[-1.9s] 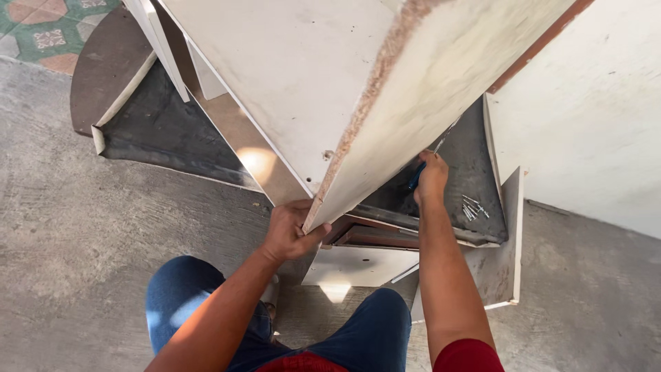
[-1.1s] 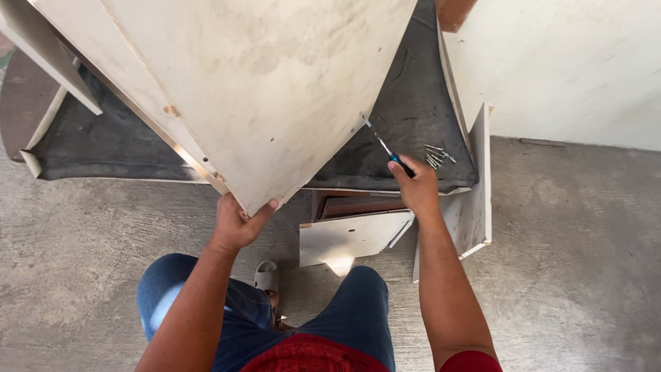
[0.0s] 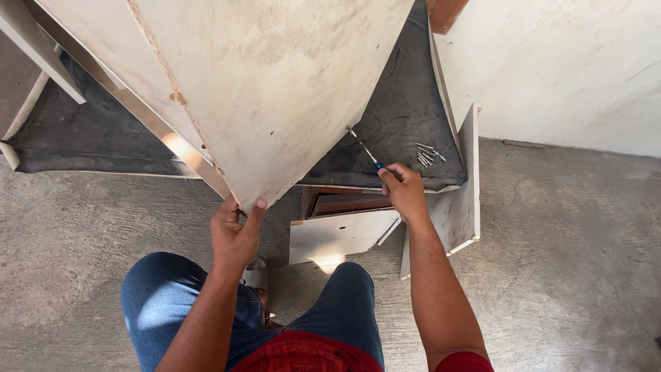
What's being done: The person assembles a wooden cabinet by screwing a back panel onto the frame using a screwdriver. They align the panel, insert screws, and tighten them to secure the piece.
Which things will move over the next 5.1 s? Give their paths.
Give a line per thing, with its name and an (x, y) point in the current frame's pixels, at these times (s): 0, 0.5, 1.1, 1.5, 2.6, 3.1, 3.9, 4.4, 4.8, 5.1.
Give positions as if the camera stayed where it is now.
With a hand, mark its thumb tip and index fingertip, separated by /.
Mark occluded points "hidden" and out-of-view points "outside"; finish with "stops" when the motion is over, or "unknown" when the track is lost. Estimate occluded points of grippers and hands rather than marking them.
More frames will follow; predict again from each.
large stained white panel: (274, 70) (266, 69) (266, 70) (269, 53) stops
left hand: (261, 200)/(261, 191) (260, 198)/(259, 193) (250, 206)/(235, 192) (364, 183)/(363, 183) (376, 139)/(378, 157) stops
right hand: (381, 170)/(378, 175) (389, 160)/(381, 177) (381, 156)/(380, 178) (390, 157)/(390, 158) (418, 169)/(403, 185) (408, 179)/(404, 175) (426, 171)/(404, 194) (411, 174)/(403, 182) (405, 169)/(403, 182) (409, 169)/(397, 178)

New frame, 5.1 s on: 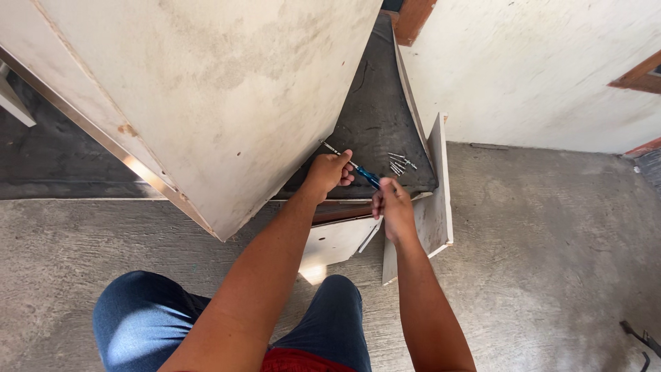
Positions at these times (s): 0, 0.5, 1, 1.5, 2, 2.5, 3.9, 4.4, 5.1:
right hand: (384, 178)/(374, 188) (386, 176)/(382, 186) (393, 168)/(386, 194) (377, 181)/(379, 180) (380, 177)/(379, 188) (396, 171)/(384, 194) (388, 171)/(381, 195) (387, 176)/(376, 183) (386, 180)/(381, 184)

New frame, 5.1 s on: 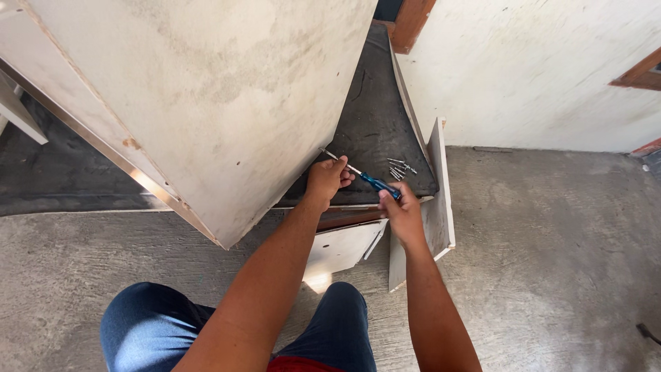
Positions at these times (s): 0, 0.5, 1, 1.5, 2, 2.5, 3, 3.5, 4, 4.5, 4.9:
right hand: (386, 188)/(382, 192) (378, 194)/(384, 195) (384, 184)/(380, 202) (393, 182)/(380, 206) (379, 194)/(376, 195) (381, 193)/(386, 189) (392, 180)/(387, 201) (398, 186)/(384, 212) (387, 186)/(384, 199) (390, 187)/(393, 184) (401, 178)/(384, 202)

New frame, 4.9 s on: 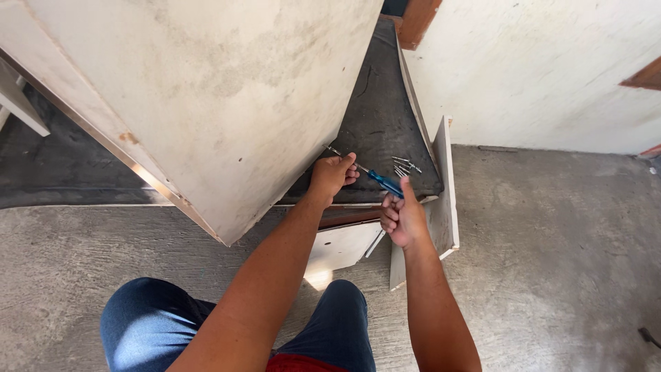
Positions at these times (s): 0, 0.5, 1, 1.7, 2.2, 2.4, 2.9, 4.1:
left hand: (353, 154)/(354, 168) (351, 153)/(354, 167) (350, 152)/(353, 166) (349, 154)/(354, 164) (346, 152)/(354, 164) (345, 152)/(353, 163) (338, 148)/(350, 160) (331, 148)/(339, 156)
right hand: (406, 177)/(388, 201) (391, 188)/(387, 200) (395, 186)/(397, 188) (395, 187)/(392, 190) (392, 188)/(395, 186) (399, 183)/(386, 194) (394, 182)/(394, 177) (397, 183)/(399, 170)

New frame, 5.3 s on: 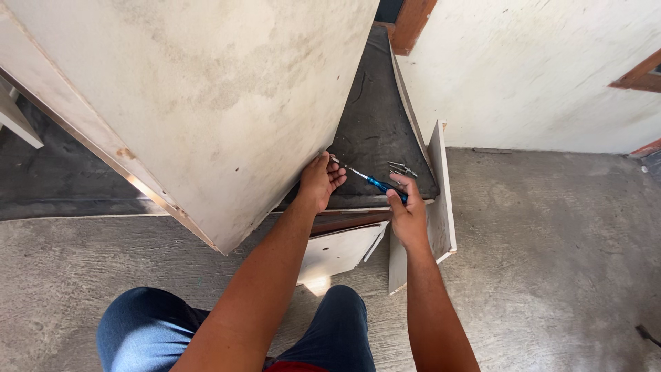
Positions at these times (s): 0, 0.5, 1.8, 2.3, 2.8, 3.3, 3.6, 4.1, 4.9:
blue-handled screwdriver: (370, 179) (368, 178) (370, 180) (367, 180) (369, 178) (373, 173) (370, 179) (368, 180) (426, 116)
left hand: (325, 152)/(334, 161) (339, 155)/(339, 169) (342, 156)/(348, 169) (339, 156)/(346, 167) (329, 153)/(335, 162) (330, 151)/(334, 162) (329, 150)/(333, 161) (334, 154)/(335, 164) (323, 150)/(338, 160)
right hand: (387, 188)/(391, 174) (387, 186)/(394, 174) (405, 183)/(396, 207) (401, 185)/(385, 205) (391, 184)/(388, 182) (392, 183)/(397, 175) (400, 178)/(391, 192) (400, 184)/(386, 191) (395, 110)/(412, 87)

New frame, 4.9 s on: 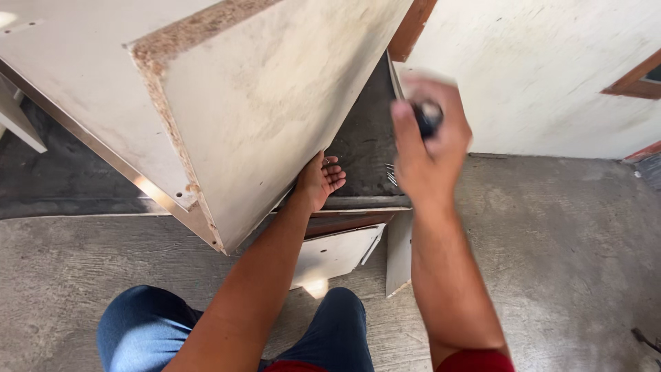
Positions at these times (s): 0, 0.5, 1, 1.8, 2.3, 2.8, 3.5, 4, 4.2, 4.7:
blue-handled screwdriver: (426, 117) (345, 8) (334, 8) (321, 8) (322, 11) (323, 14) (321, 11) (315, 9) (312, 27) (283, 188)
large stained white panel: (258, 109) (235, 94) (230, 93) (223, 91) (222, 92) (221, 93) (221, 90) (216, 88) (204, 83) (221, 88)
silver screw: (320, 156) (316, 156) (317, 154) hidden hidden (323, 157) (329, 152) (253, 200) (236, 187) (243, 179)
left hand: (319, 149)/(334, 160) (326, 152)/(328, 155) (323, 155)/(327, 155) (321, 154)/(327, 154) (321, 156)/(332, 155) (321, 154)/(330, 154) (333, 160)/(342, 160) (252, 200)/(234, 204) (242, 189)/(232, 189) (248, 186)/(236, 176)
right hand: (396, 110)/(413, 88) (292, 15)/(306, 3) unknown

